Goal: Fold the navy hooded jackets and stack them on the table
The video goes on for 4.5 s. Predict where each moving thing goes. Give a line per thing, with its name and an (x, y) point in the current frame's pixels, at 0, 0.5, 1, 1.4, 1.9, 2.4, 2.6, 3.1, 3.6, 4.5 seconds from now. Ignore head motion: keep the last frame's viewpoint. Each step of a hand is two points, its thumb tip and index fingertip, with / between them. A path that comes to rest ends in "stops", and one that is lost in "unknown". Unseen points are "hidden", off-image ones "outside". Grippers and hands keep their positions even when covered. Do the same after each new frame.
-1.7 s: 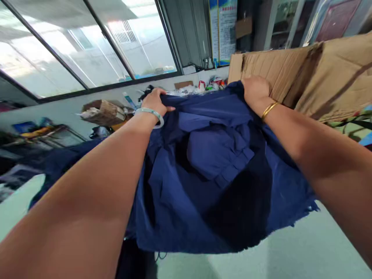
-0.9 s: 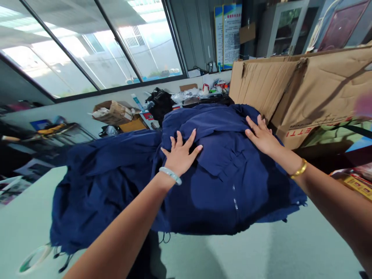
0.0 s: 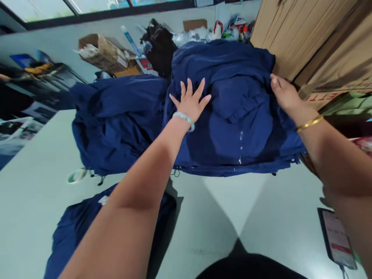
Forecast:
navy hooded jacket: (231, 107) (230, 118) stops
navy hooded jacket: (96, 232) (96, 232) (98, 277) outside outside (144, 271) (148, 255) (155, 231) (136, 270) outside
left hand: (208, 98)/(199, 81) (133, 269)/(113, 256) (97, 276)/(86, 260) outside outside (135, 262)/(147, 244) (151, 223)/(164, 207) (161, 208)/(170, 197) (149, 250)/(150, 239) unknown
right hand: (270, 78)/(269, 76) (217, 244)/(213, 224) (158, 277)/(153, 256) (151, 271)/(149, 258) outside/(114, 278) (220, 244)/(218, 241) (213, 260)/(211, 257) (180, 275)/outside (153, 256)/(157, 262) unknown

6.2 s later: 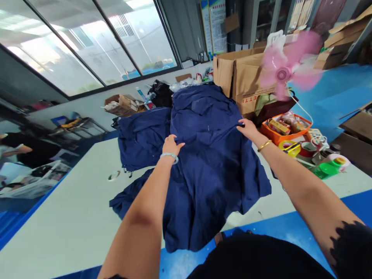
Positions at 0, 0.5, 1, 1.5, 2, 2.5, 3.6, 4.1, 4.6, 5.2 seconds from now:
navy hooded jacket: (209, 182) (216, 179) (217, 180) (216, 185) (213, 185) (216, 179) (222, 188) (220, 187) (216, 189) (225, 186)
left hand: (185, 143)/(178, 137) (225, 202)/(220, 189) (215, 205)/(213, 195) (209, 225)/(205, 205) (203, 218)/(208, 207) (198, 198)/(197, 203) (207, 234)/(204, 214) (171, 218)/(162, 216) (146, 212)/(149, 217) (197, 185)/(200, 180)
right hand: (237, 127)/(238, 124) (263, 181)/(264, 173) (274, 173)/(280, 169) (255, 187)/(254, 190) (246, 196)/(242, 185) (241, 169)/(246, 171) (248, 214)/(243, 200) (234, 206)/(229, 196) (234, 207)/(229, 197) (239, 190)/(242, 192)

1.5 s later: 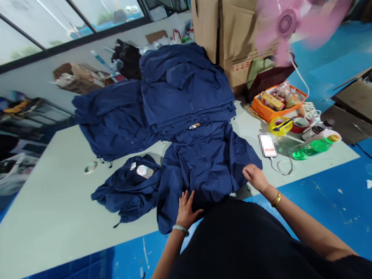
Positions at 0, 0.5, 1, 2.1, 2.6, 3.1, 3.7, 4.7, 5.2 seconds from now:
navy hooded jacket: (203, 170) (200, 170) (203, 165) (210, 172) (208, 172) (203, 175) (213, 172) (210, 168) (200, 170)
left hand: (199, 208)/(193, 191) (192, 204)/(197, 192) (185, 186)/(185, 190) (197, 216)/(194, 198) (158, 209)/(149, 207) (127, 209)/(132, 212) (183, 174)/(185, 168) unknown
right hand: (243, 171)/(242, 173) (234, 178)/(230, 168) (229, 153)/(234, 154) (236, 195)/(231, 182) (223, 189)/(218, 179) (223, 189)/(218, 180) (228, 175)/(230, 175) (207, 183)/(207, 177) (229, 158)/(232, 160)

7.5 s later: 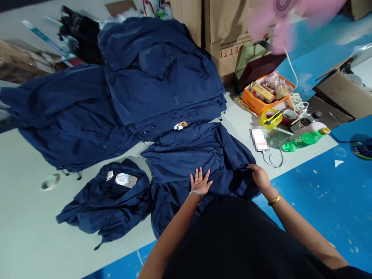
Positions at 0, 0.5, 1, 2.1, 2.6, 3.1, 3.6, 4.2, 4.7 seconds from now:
navy hooded jacket: (198, 167) (194, 168) (192, 168) (192, 166) (192, 165) (194, 165) (192, 164) (190, 168) (192, 171)
left hand: (211, 181)/(208, 170) (222, 179)/(221, 167) (172, 180)/(170, 175) (165, 176)/(164, 179) (157, 174)/(157, 176) (156, 173)/(150, 173) (188, 169)/(187, 159) (180, 149)/(180, 153) unknown
right hand: (253, 172)/(245, 168) (243, 158)/(241, 152) (232, 167)/(232, 156) (220, 137)/(212, 136) (220, 129)/(218, 123) (213, 146)/(212, 141) (181, 131)/(183, 129) (189, 153)/(186, 153) (195, 150)/(190, 150)

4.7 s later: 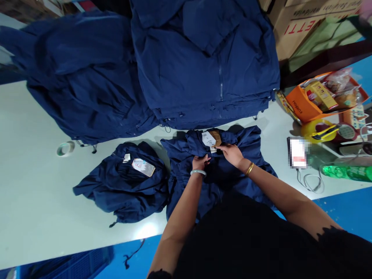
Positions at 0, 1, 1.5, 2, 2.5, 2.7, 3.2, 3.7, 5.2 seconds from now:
navy hooded jacket: (216, 172) (216, 169) (215, 170) (214, 165) (213, 169) (214, 167) (220, 173) (244, 172) (197, 63)
right hand: (223, 149)/(216, 147) (220, 147)/(214, 146) (238, 143)/(235, 135) (246, 139)/(262, 124) (241, 143)/(248, 139) (240, 145)/(241, 141) (275, 152)/(273, 143) (332, 139)/(324, 122) outside

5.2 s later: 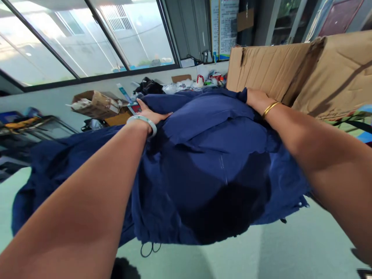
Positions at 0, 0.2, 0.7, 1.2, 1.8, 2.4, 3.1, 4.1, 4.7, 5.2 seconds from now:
navy hooded jacket: (212, 163) (225, 164) stops
navy hooded jacket: (125, 270) (125, 270) (125, 270) (125, 270) (125, 270) (125, 270) outside outside hidden hidden
right hand: (237, 90)/(242, 83) (234, 85)/(236, 78) (221, 106)/(226, 101) unknown

